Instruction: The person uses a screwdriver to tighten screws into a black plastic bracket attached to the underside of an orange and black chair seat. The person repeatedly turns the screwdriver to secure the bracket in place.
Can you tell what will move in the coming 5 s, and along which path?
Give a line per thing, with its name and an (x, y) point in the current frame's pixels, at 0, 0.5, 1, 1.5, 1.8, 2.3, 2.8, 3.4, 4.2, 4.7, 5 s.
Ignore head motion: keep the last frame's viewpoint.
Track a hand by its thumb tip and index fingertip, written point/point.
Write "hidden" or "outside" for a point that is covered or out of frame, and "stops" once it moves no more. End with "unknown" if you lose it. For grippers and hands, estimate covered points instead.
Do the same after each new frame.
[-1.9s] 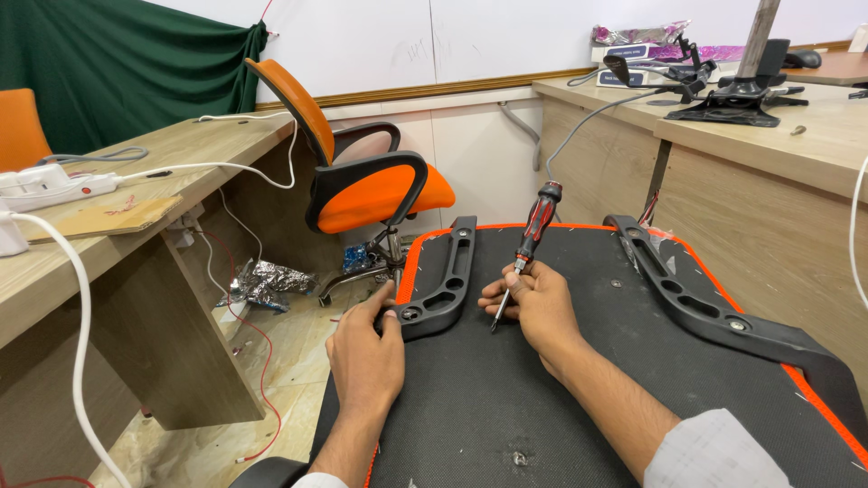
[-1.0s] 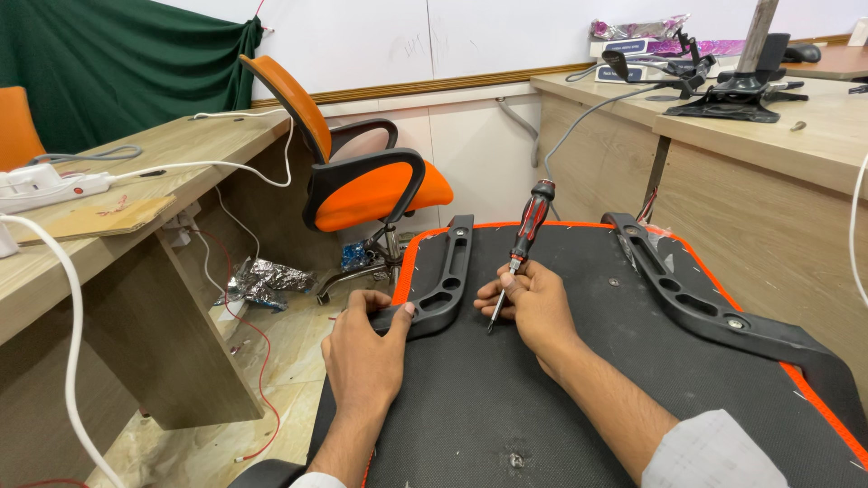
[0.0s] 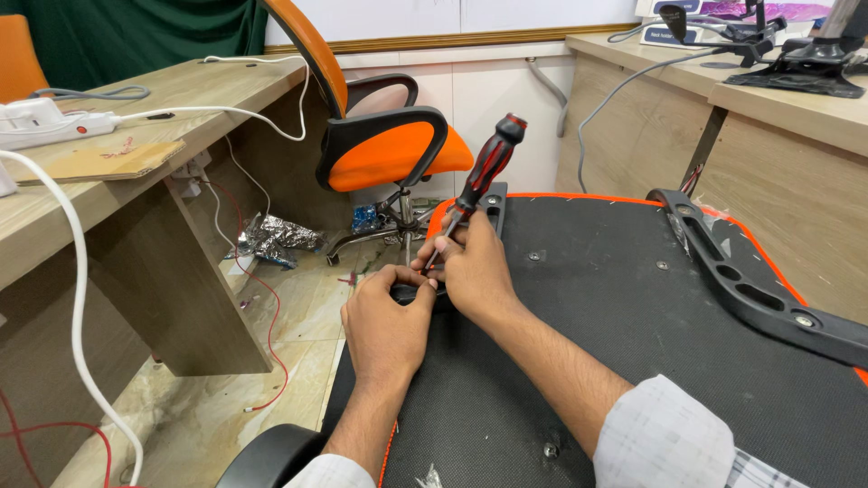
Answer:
red and black screwdriver: (477, 184) (444, 178) (420, 174) (435, 174) (435, 172) (428, 174) (429, 173) (434, 173) (418, 172) (418, 174) (422, 179)
right hand: (443, 235)/(442, 227) (431, 241)/(430, 225) (422, 244)/(422, 216) (422, 249)/(434, 241) (427, 240)/(415, 232) (423, 237)/(410, 227) (421, 236)/(414, 226) (425, 240)/(416, 233) (434, 247)/(420, 228) (416, 254)/(429, 246) (411, 239)/(398, 218)

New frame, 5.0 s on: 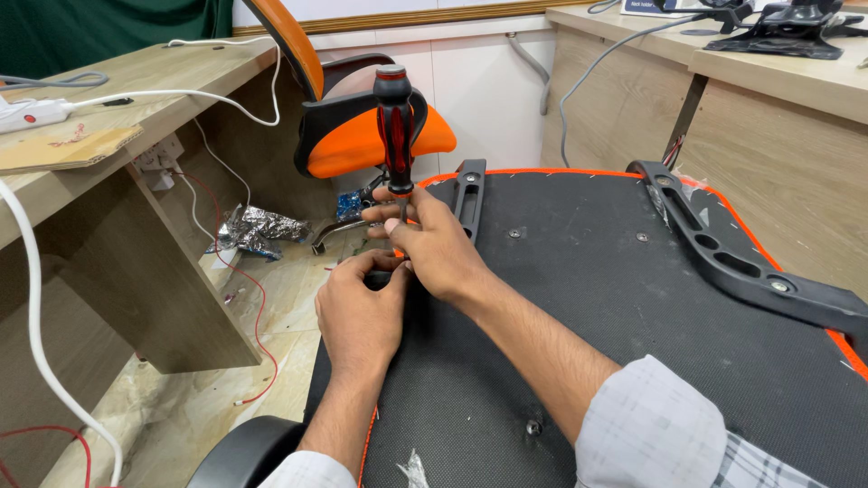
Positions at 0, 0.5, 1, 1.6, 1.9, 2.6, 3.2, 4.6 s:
red and black screwdriver: (399, 156) (397, 151) (416, 150) (421, 151) (435, 153) (411, 152) (436, 156) (481, 170)
right hand: (390, 221)/(375, 198) (397, 217)/(387, 219) (400, 230)/(410, 222) (400, 230)/(411, 219) (411, 225)/(411, 219) (405, 231)/(414, 222) (419, 229)/(425, 215) (443, 234)/(443, 221)

